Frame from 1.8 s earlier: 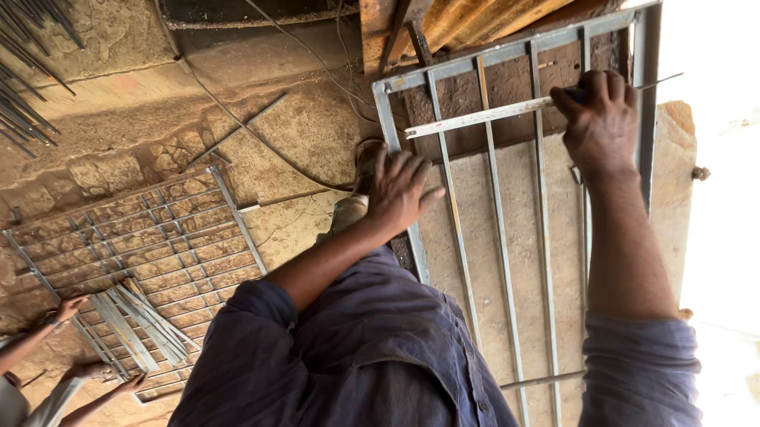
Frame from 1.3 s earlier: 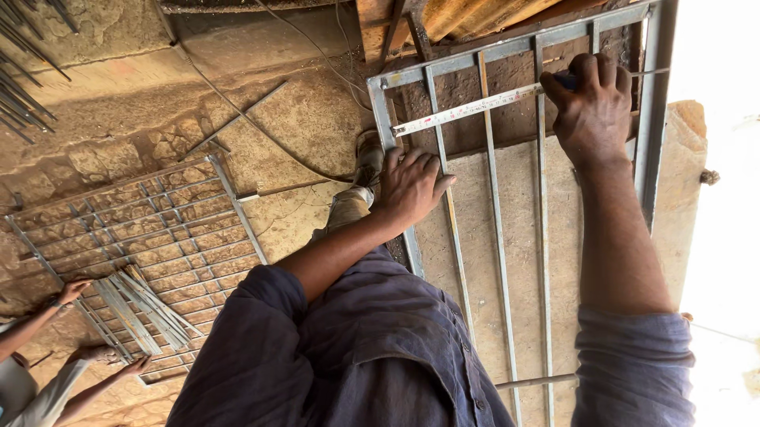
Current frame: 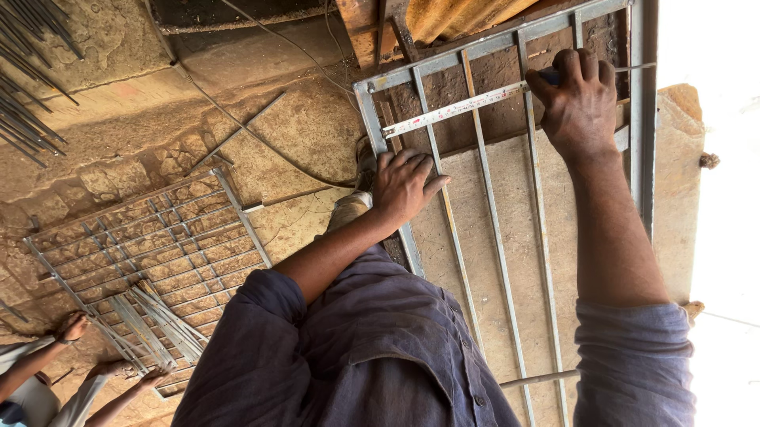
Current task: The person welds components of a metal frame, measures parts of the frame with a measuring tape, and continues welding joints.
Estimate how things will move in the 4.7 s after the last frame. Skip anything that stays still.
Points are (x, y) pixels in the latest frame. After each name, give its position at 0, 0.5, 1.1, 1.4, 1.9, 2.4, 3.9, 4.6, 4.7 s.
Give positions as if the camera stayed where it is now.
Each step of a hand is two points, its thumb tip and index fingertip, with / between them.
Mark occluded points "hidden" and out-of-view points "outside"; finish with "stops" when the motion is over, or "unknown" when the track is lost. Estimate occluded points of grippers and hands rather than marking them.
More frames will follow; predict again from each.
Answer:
measuring tape: (549, 78) (547, 78) (548, 78) (548, 78) (548, 74) (625, 63) (575, 139) (320, 153) (290, 139)
left hand: (447, 181)/(427, 162) (448, 186)/(425, 162) (445, 177)/(428, 161) (447, 181)/(434, 161) (496, 188)/(474, 137) (486, 180)/(479, 134) (483, 207)/(468, 146) (350, 157)/(345, 150) (312, 141)/(309, 132)
right hand: (554, 98)/(527, 84) (552, 98)/(528, 81) (552, 100)/(527, 79) (551, 96)/(527, 78) (549, 90)/(528, 77) (618, 73)/(599, 70) (552, 131)/(561, 124) (435, 158)/(429, 160) (450, 164)/(451, 155)

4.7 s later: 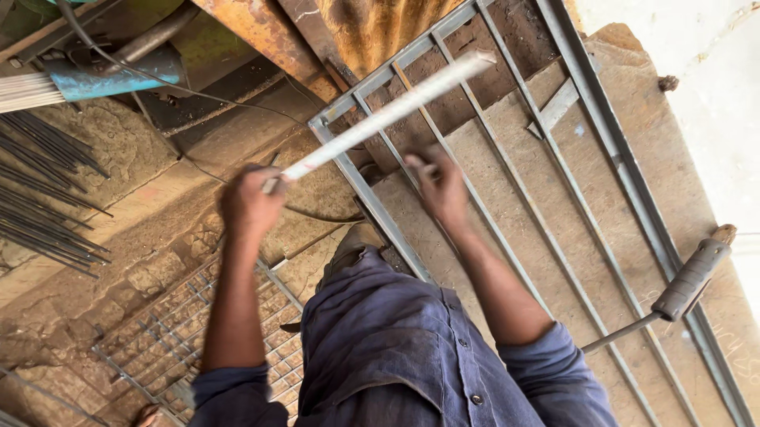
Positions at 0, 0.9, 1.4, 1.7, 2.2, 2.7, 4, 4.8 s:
measuring tape: (266, 185) (261, 173) (259, 173) (272, 162) (299, 145) (312, 132) (341, 111) (276, 168)
welding electrode holder: (693, 276) (693, 276) (693, 276) (693, 276) (693, 276) (693, 276) (693, 276) (717, 276)
left hand: (285, 182)/(281, 175) (267, 170)/(262, 162) (268, 170)/(259, 164) (283, 160)/(277, 156) (306, 147)/(300, 139) (321, 131)/(318, 129) (347, 113)/(340, 106) (305, 172)/(280, 156)
right hand: (410, 163)/(410, 155) (499, 156)/(506, 152) (500, 157)/(507, 151) (544, 138)/(571, 129) (548, 159)/(556, 157) (545, 158)/(556, 156) (547, 154)/(556, 150) (661, 265)/(708, 275)

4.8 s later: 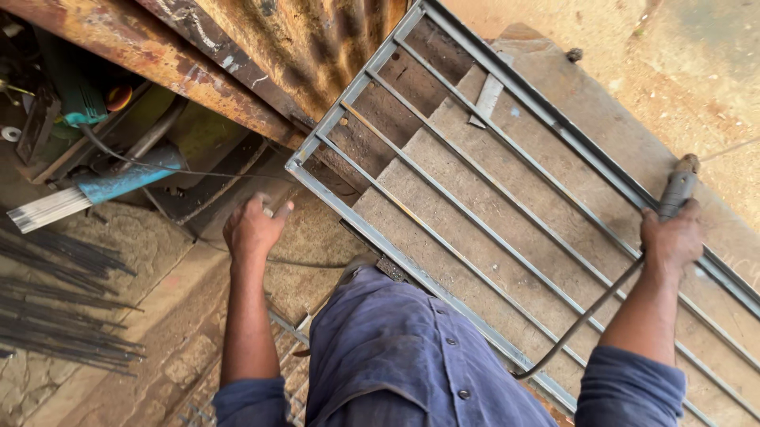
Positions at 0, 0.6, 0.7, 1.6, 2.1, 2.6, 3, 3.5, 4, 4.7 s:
measuring tape: (265, 210) (269, 246) (283, 241) (297, 211) (308, 219) (304, 218) (297, 210) (130, 145) (25, 102) outside
welding electrode holder: (677, 196) (684, 283) (668, 298) (405, 193) (394, 207) (368, 213) stops
left hand: (289, 207)/(266, 200) (289, 244)/(274, 234) (300, 239)/(287, 231) (317, 226)/(321, 179) (319, 234)/(330, 193) (316, 233)/(326, 191) (314, 222)/(318, 184) (71, 108)/(120, 111) (54, 107)/(20, 73) (115, 110)/(91, 91)
right hand: (644, 211)/(691, 208) (720, 273)/(712, 257) (719, 293)/(698, 270) (401, 186)/(439, 173) (391, 205)/(417, 190) (352, 219)/(417, 203) (346, 218)/(412, 197) (343, 216)/(411, 195) (347, 217)/(412, 193) (352, 219)/(414, 196)

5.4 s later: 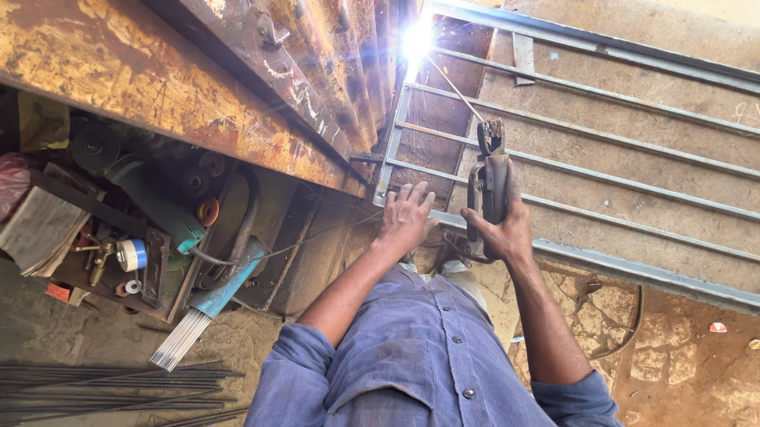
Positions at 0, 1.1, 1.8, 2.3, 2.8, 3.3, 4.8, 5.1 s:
welding electrode holder: (490, 190) (490, 193) (496, 193) (502, 213) (489, 225) (488, 222) (495, 222) (497, 220)
left hand: (436, 223)/(431, 194) (428, 215)/(423, 194) (430, 220)/(420, 197) (429, 221)/(418, 188) (429, 220)/(417, 181) (430, 220)/(417, 181) (429, 222)/(421, 220) (427, 218)/(420, 220)
right hand: (462, 215)/(515, 161) (470, 213)/(515, 170) (485, 206)/(508, 172) (479, 233)/(527, 189) (465, 250)/(511, 198) (465, 251)/(510, 197) (481, 242)/(510, 200) (490, 239)/(506, 197)

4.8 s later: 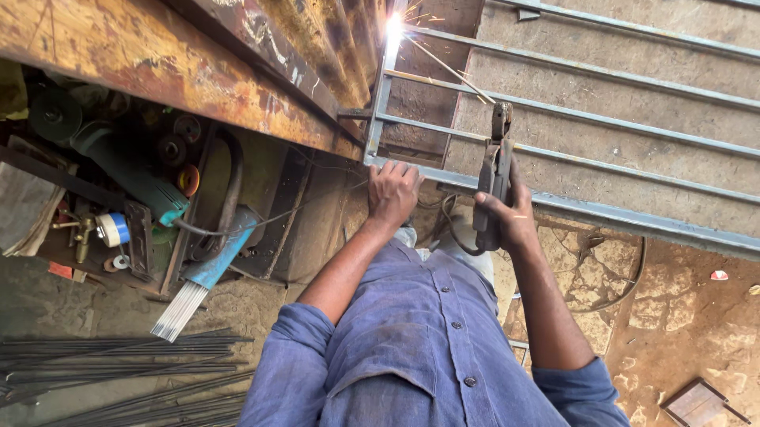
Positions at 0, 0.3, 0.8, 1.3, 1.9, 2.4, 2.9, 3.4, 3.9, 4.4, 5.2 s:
welding electrode holder: (494, 177) (495, 174) (497, 206) (493, 207) (487, 207) (486, 214) (489, 216) (490, 210) (490, 235) (490, 233) (486, 227)
left hand: (423, 180)/(415, 178) (421, 176)/(414, 178) (413, 191)/(411, 171) stops
right hand: (479, 198)/(510, 152) (488, 194)/(505, 149) (480, 232)/(520, 175) (473, 236)/(515, 175) (467, 242)/(506, 176) (469, 242)/(503, 185) (481, 234)/(493, 186) (484, 228)/(492, 184) (472, 269)/(500, 205) (474, 271)/(503, 203) (477, 272)/(500, 197)

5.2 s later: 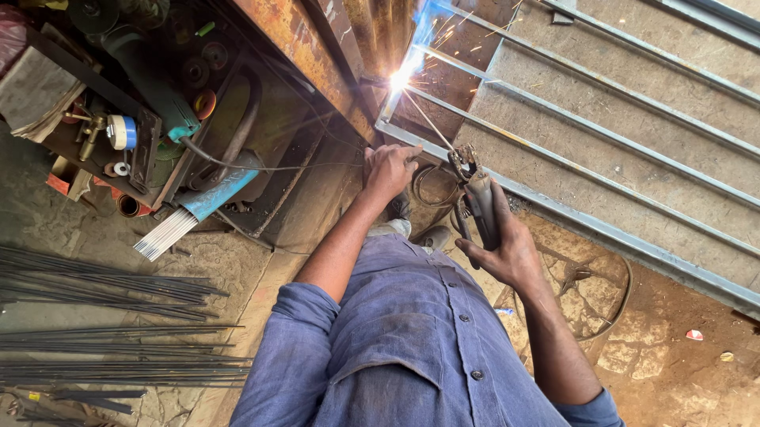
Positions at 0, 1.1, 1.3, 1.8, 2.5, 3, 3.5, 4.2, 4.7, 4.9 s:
welding electrode holder: (477, 204) (474, 223) (473, 223) (491, 222) (600, 354) outside outside outside outside outside
left hand: (417, 166)/(419, 148) (416, 167)/(421, 147) (415, 168)/(421, 147) (421, 172)/(421, 147) (545, 220)/(570, 193) (619, 229)/(645, 188) (641, 209)/(648, 192) (717, 244)/outside outside outside
right hand: (459, 246)/(497, 177) (463, 242)/(485, 200) (467, 240)/(482, 200) (485, 241)/(495, 198) (633, 388)/(607, 331) outside outside outside outside outside

